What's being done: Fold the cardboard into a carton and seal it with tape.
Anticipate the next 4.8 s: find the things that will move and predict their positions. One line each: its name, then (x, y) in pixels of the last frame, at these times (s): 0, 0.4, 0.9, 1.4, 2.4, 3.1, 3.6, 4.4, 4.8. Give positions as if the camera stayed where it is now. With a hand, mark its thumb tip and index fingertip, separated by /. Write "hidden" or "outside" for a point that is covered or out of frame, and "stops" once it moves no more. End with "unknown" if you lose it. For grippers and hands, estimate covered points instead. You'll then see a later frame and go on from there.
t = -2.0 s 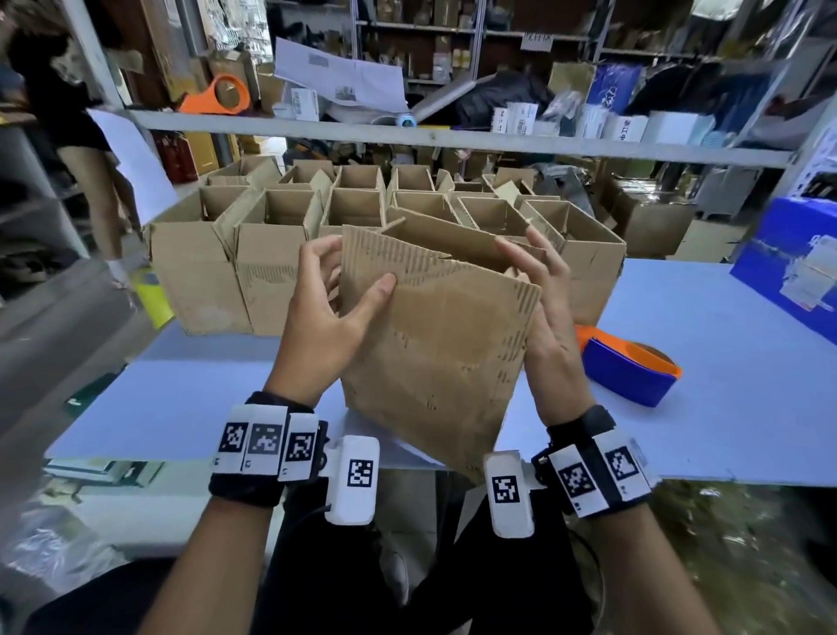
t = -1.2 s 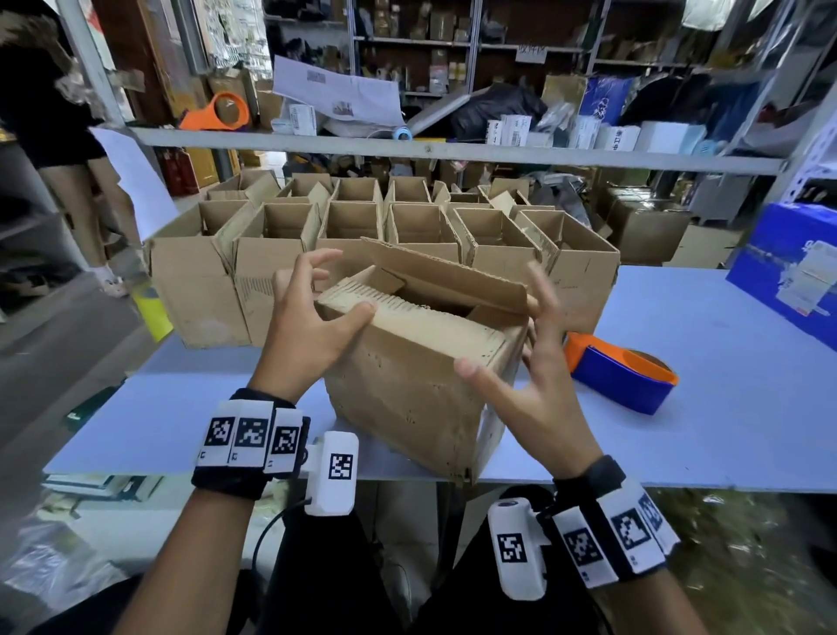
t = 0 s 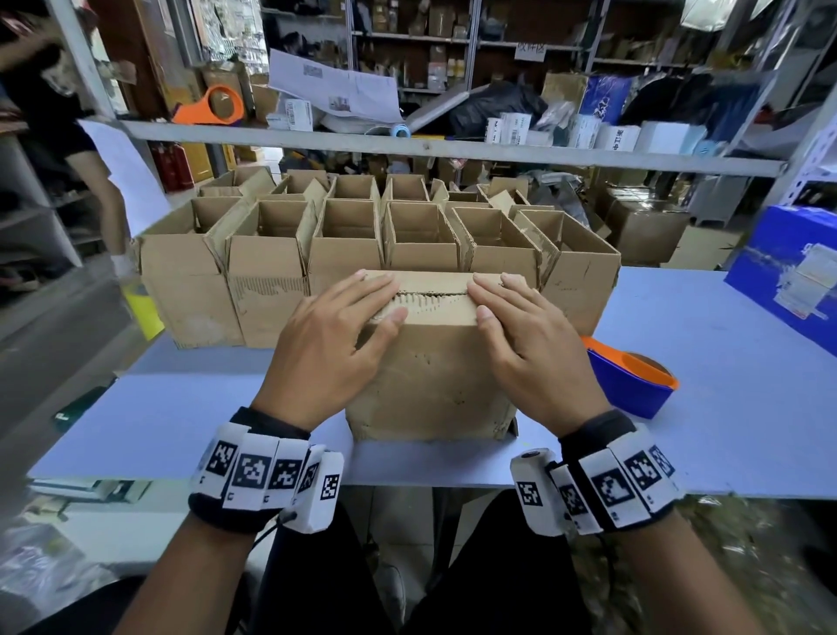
brown cardboard carton: (432, 356) (445, 357) (455, 357) (451, 357) (462, 359) (456, 357) (439, 357) stops
blue and orange tape dispenser: (633, 378) (633, 378) (633, 378) (633, 378) (604, 375) (664, 253) (432, 210) (437, 199) (456, 205)
left hand: (399, 309)/(399, 282) (427, 324)/(417, 279) (416, 307)/(421, 281) (411, 308)/(405, 281) (413, 305)/(417, 293) (392, 307)/(417, 290) (340, 183)/(388, 239) (358, 202)/(363, 236) (346, 207)/(344, 245)
right hand: (484, 309)/(470, 280) (494, 308)/(482, 282) (514, 306)/(541, 273) (522, 304)/(535, 272) (590, 346)/(601, 334) (665, 241)/(659, 226) (445, 182)/(440, 206) (436, 157)/(457, 208) (456, 158)/(480, 202)

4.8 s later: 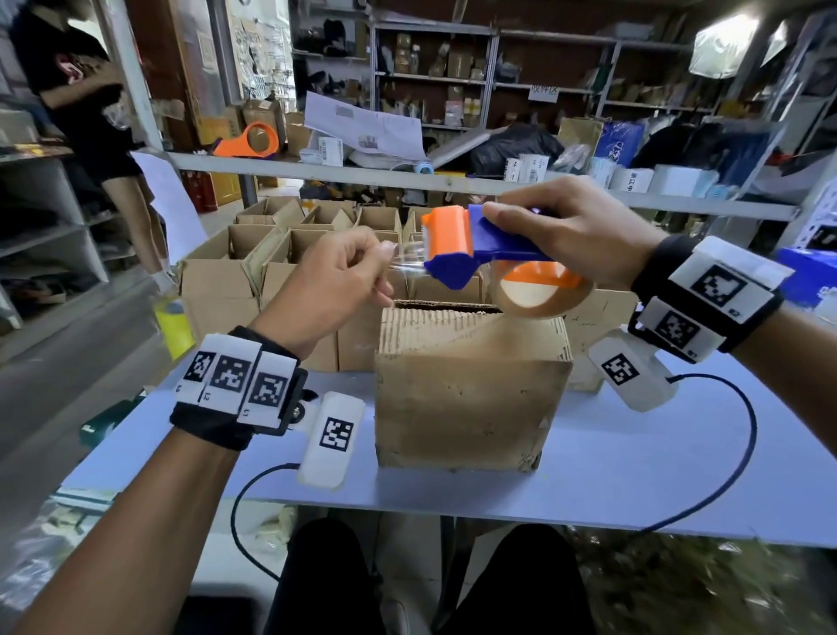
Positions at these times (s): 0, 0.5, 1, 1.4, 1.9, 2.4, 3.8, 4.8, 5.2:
brown cardboard carton: (467, 388) (468, 387) (483, 388) (483, 388) (465, 386) (465, 386) (484, 388) (401, 367) (393, 368)
blue and orange tape dispenser: (504, 255) (554, 261) (547, 282) (539, 257) (506, 275) (471, 289) (516, 297) (517, 313) (522, 321)
left hand: (386, 244)/(382, 279) (415, 309)/(393, 300) (437, 333)/(392, 309) (439, 335)/(393, 306) (359, 288)/(381, 311) (338, 325)/(350, 341) (414, 312)/(424, 302) (382, 297)/(381, 278) (471, 384)/(434, 319)
right hand: (491, 205)/(509, 244) (531, 200)/(520, 235) (524, 225)/(513, 251) (524, 201)/(513, 236) (494, 226)/(491, 262) (445, 243)/(462, 281) (477, 258)/(503, 281) (489, 273)/(509, 302) (493, 282)/(524, 309)

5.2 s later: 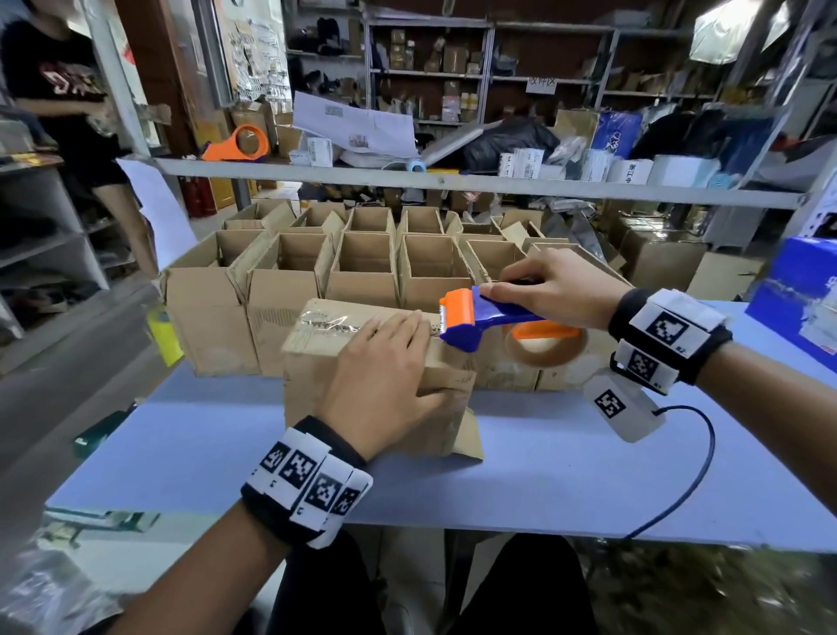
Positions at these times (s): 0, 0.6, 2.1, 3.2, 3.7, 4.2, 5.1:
brown cardboard carton: (379, 377) (377, 385) (380, 387) (399, 366) (441, 251) (410, 387) (412, 376)
blue and orange tape dispenser: (513, 325) (545, 352) (561, 400) (581, 413) stops
left hand: (461, 392)/(424, 323) (451, 407)/(429, 329) (464, 386)/(443, 351) (320, 336)/(323, 293) (283, 278)/(288, 195) (354, 391)/(332, 355) (395, 373)/(381, 318)
right hand: (483, 284)/(516, 311) (524, 320)/(533, 344) (575, 412)/(570, 392) (495, 366)/(462, 352) (562, 291)/(553, 234) (475, 416)/(479, 364) (434, 373)/(456, 322)

